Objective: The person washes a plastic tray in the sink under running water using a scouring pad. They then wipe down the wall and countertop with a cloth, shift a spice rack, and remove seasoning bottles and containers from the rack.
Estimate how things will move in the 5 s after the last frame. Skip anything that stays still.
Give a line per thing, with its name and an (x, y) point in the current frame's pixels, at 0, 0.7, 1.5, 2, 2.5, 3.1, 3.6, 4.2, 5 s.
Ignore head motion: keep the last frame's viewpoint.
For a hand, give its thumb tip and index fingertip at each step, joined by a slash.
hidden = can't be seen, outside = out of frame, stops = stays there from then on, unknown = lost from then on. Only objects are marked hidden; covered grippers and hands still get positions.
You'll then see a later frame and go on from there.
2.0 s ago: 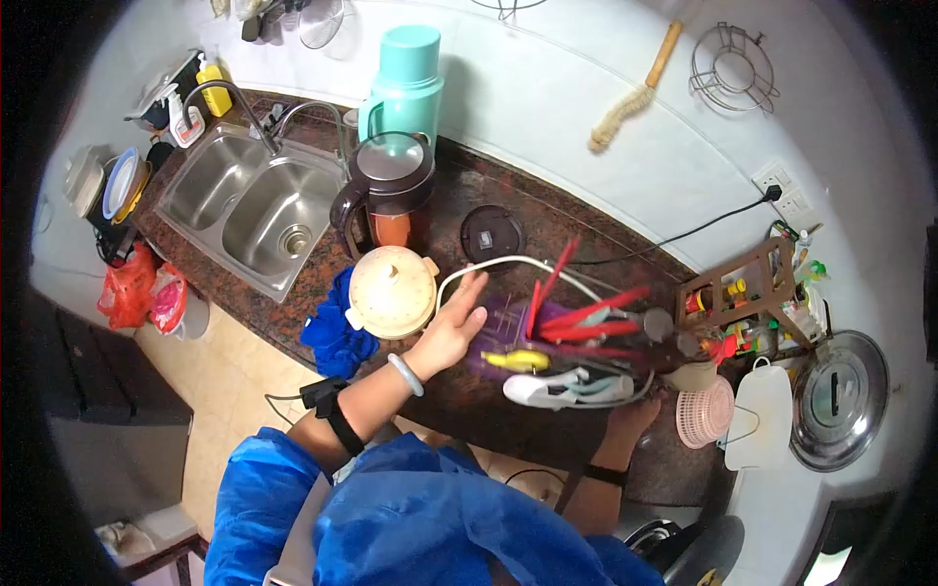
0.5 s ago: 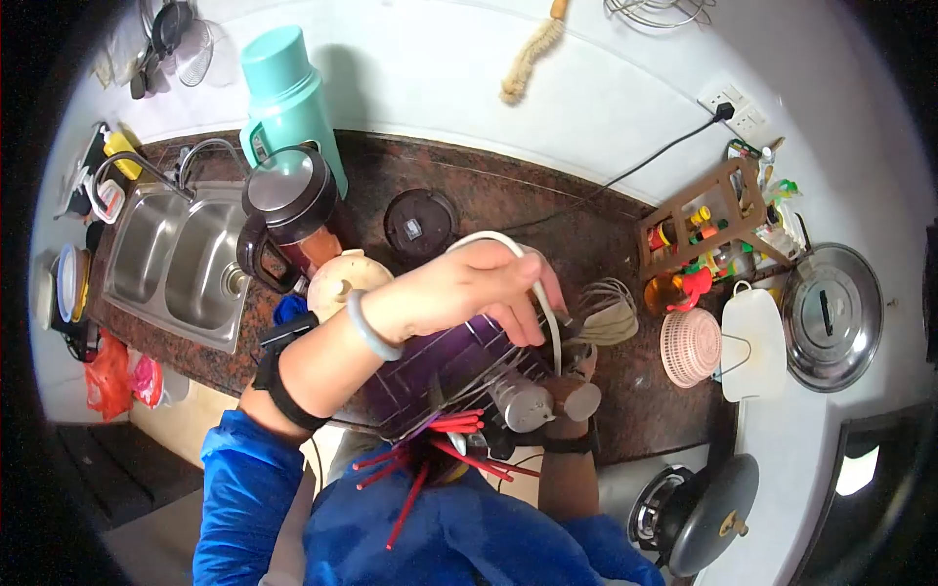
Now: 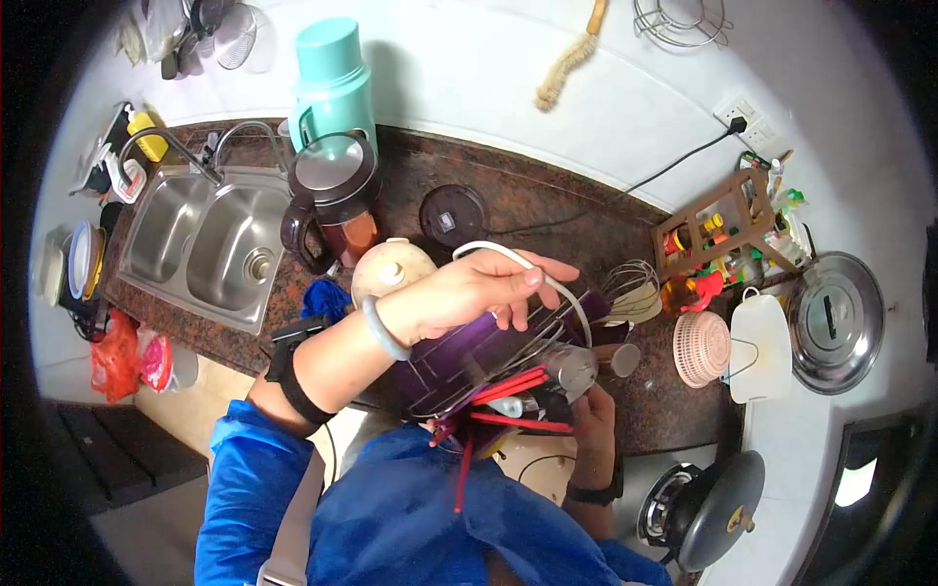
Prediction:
wire utensil rack with utensils: (491, 374) (501, 383) (498, 356) (498, 356) (498, 356) (498, 356) (498, 356) (542, 348) (567, 356)
purple plastic tray: (447, 363) (446, 383) (460, 340) (460, 340) (460, 340) (460, 340) (460, 340) (489, 340) (511, 335)
white power cord: (528, 264) (529, 259) (572, 270) (592, 260) (354, 227) (304, 293) (357, 354) stops
left hand: (543, 275)/(567, 276) (546, 288)/(576, 286) (591, 269)/(614, 270) (544, 245)/(583, 244) (292, 274)/(309, 239) (295, 327)/(326, 327) (394, 442)/(383, 389) (478, 426)/(460, 362) (461, 362)/(458, 351)
right hand: (572, 397)/(564, 382) (583, 398)/(581, 386) (583, 391)/(586, 383) (705, 342)/(703, 333) (659, 302)/(665, 281) (626, 369)/(631, 354) (570, 428)/(580, 414) (647, 313)/(624, 298) (686, 363)/(666, 337)

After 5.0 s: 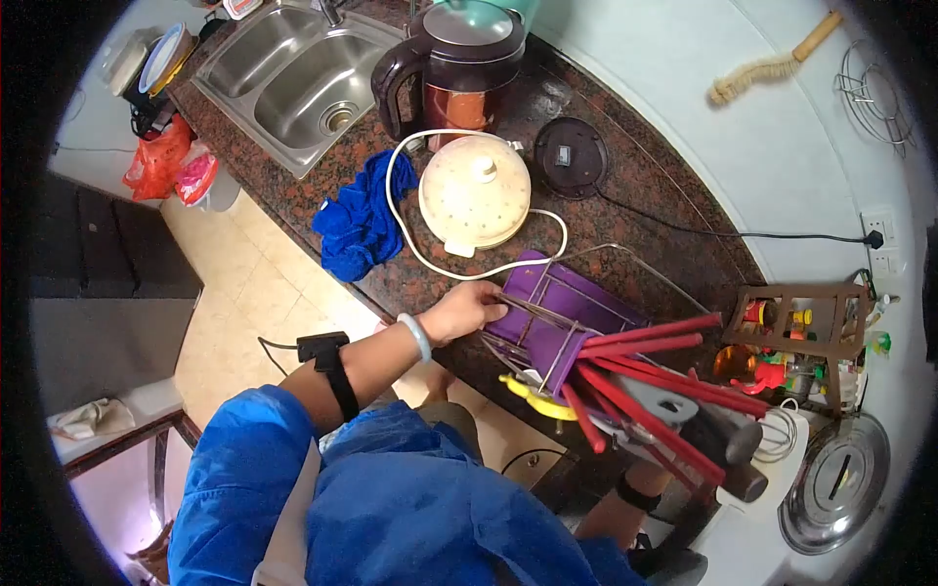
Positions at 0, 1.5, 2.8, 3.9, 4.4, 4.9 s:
wire utensil rack with utensils: (616, 366) (686, 367) (723, 372) (642, 341) stops
purple plastic tray: (569, 311) (565, 306) (543, 298) (183, 237) (172, 125) (244, 53)
metal faucet handle: hidden hidden hidden hidden (232, 7) outside
left hand: (503, 311)/(506, 298) (509, 280)/(536, 296) (498, 321)/(517, 292) (156, 278)/(156, 265) (146, 152)/(150, 139) (223, 59)/(228, 56)
right hand: (720, 442)/(716, 403) (723, 484)/(725, 432) (742, 510)/(750, 462) (523, 400)/(536, 398) (382, 255)/(382, 255) outside

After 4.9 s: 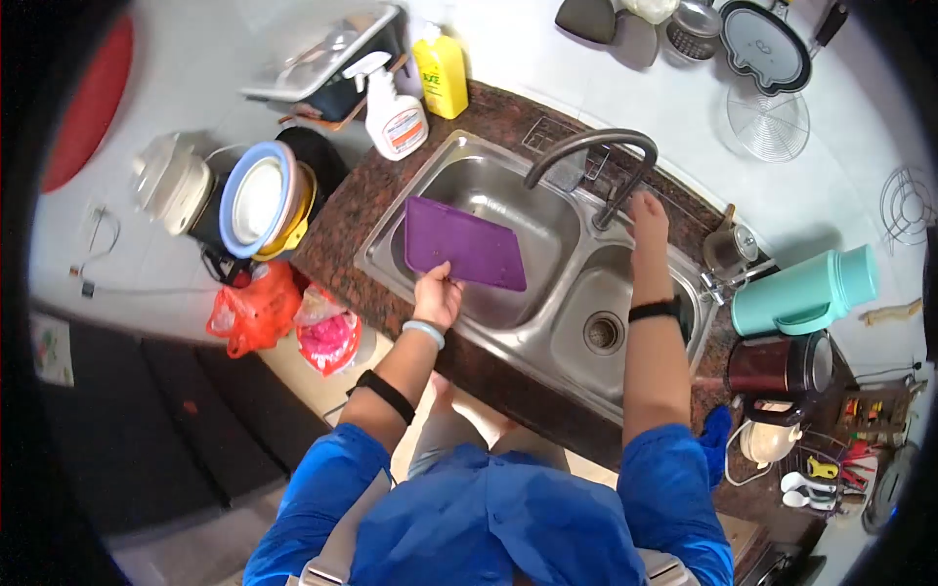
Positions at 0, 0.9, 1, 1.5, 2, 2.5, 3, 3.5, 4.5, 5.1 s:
purple plastic tray: (465, 243) (476, 245) (476, 245) (476, 245) (476, 245) (476, 245) (477, 244) (493, 261) (471, 242) (468, 238)
gray scouring pad: (569, 166) (569, 166) (569, 166) (560, 145) (457, 86) (443, 39) (463, 70) (508, 254) (468, 227) (455, 259)
metal faucet handle: (630, 217) (619, 200) stops
left hand: (447, 261)/(447, 251) (508, 202)/(517, 205) (506, 202)/(521, 207) (438, 188)/(446, 190) (415, 208)/(427, 209) (380, 216)/(395, 219) (445, 239)/(446, 238) (451, 243)/(457, 248) (441, 250)/(448, 232) (438, 232)/(446, 231)
right hand: (635, 192)/(635, 190) (504, 210)/(503, 219) (530, 183)/(535, 185) (569, 150)/(574, 153) (459, 71)/(471, 65) (431, 13)/(437, 17) (454, 66)/(475, 65) (503, 253)/(509, 249) (464, 221)/(468, 215) (452, 266)/(449, 259)

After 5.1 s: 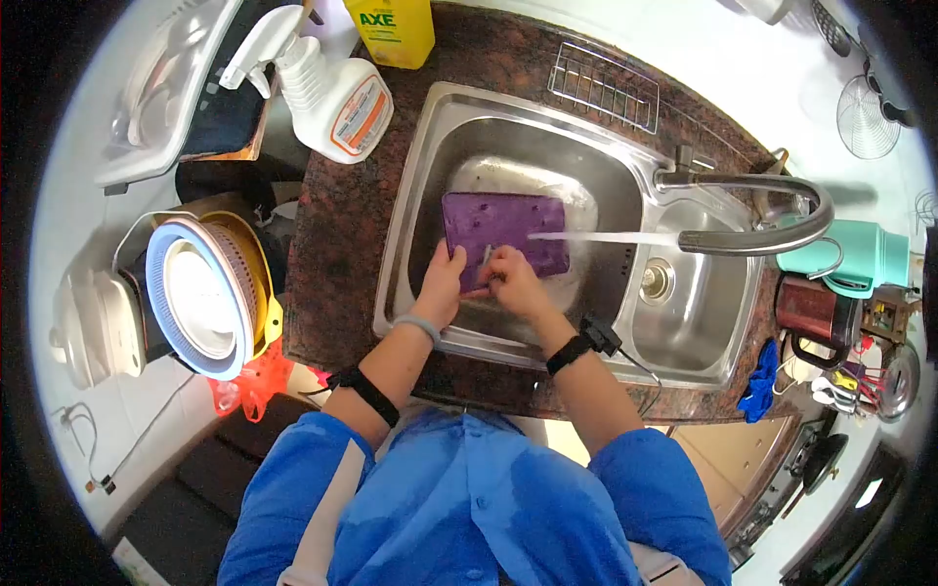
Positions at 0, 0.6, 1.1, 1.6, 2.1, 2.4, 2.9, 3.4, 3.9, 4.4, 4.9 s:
gray scouring pad: (490, 264) (489, 213) (533, 204) (481, 251) (501, 238) (497, 258) (547, 205) (538, 199) (540, 213) (480, 241) (487, 234)
left hand: (465, 247)/(470, 237) (482, 260)/(479, 237) (476, 259)/(474, 235) (457, 241)/(463, 231) (470, 254)/(468, 231) (472, 254)/(468, 226) (475, 261)/(469, 235) (481, 259)/(480, 236) (469, 247)/(466, 231) (454, 237)/(470, 233) (450, 239)/(470, 235)
right hand: (494, 280)/(487, 271) (482, 228)/(487, 217) (537, 200)/(540, 202) (477, 281)/(484, 276) (496, 261)/(495, 250) (497, 266)/(502, 260) (548, 216)/(551, 210) (535, 208)/(534, 205) (536, 237)/(534, 227) (491, 267)/(486, 256) (481, 258)/(468, 240)

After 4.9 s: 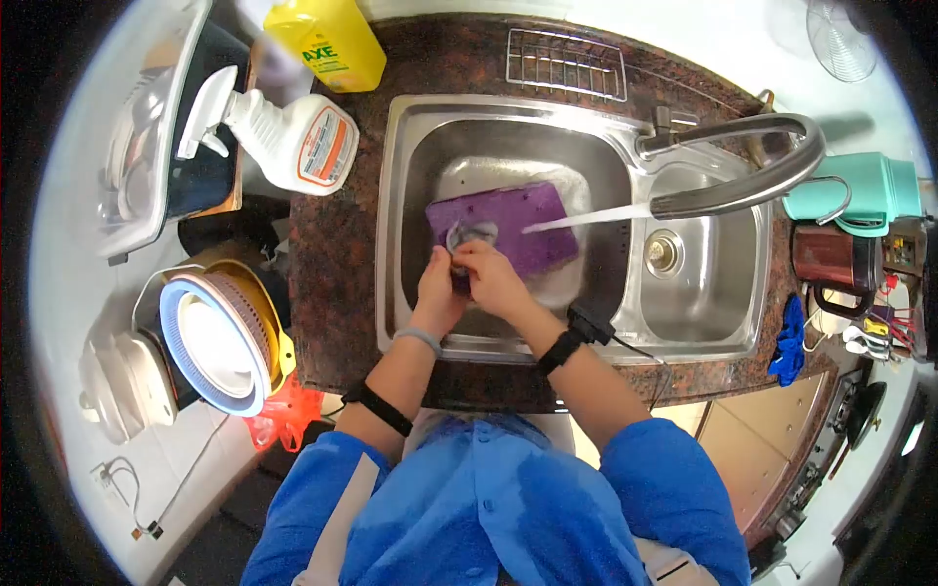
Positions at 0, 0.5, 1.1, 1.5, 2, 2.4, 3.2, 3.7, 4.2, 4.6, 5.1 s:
purple plastic tray: (500, 233) (499, 231) (503, 212) (497, 217) (499, 216) (554, 221) (526, 215) (505, 201) (558, 228) (518, 229) (527, 233)
gray scouring pad: (472, 237) (480, 254) (533, 233) (602, 200) (607, 191) (664, 255) (507, 193) (496, 208) (552, 214) (590, 220) (551, 163)
left hand: (439, 248)/(459, 241) (439, 245)/(457, 240) (452, 259)/(448, 240) (444, 264)/(443, 248) (434, 253)/(434, 239) (487, 235)/(505, 228) (529, 267)/(525, 239) (494, 245)/(512, 233) (513, 229)/(491, 201) (502, 239)/(497, 226) (527, 241)/(524, 216)
right hand: (470, 262)/(454, 246) (480, 284)/(469, 275) (530, 244)/(534, 233) (593, 203)/(595, 193) (595, 196)/(598, 186) (647, 252)/(650, 243) (519, 243)/(512, 210) (492, 263)/(493, 229) (584, 235)/(595, 214) (568, 219)/(585, 205) (521, 209)/(535, 168)

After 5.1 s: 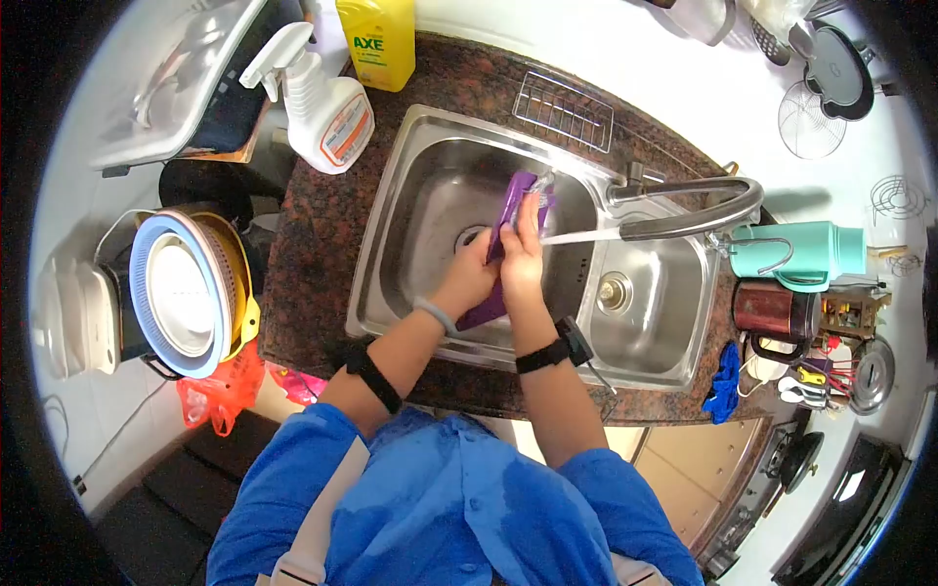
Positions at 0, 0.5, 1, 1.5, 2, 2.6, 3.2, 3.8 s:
purple plastic tray: (506, 246) (509, 194) (521, 209) (489, 241) (490, 257) (513, 199) (517, 183) (521, 222)
gray scouring pad: (539, 190) (506, 252) (529, 312) (527, 341) (514, 235) (566, 201) (521, 260) (596, 296)
left hand: (505, 253)/(506, 231) (491, 204)/(496, 191) (506, 227)/(493, 207) (456, 244)/(468, 244) (470, 258)/(472, 246) (480, 209)/(497, 206) (481, 201)/(493, 191) (487, 232)/(492, 222)
right hand: (506, 224)/(525, 193) (492, 287)/(492, 263) (539, 285)/(547, 276) (522, 307)/(529, 293) (509, 267)/(520, 234) (575, 225)/(582, 204) (514, 290)/(515, 272) (612, 271)/(608, 262)

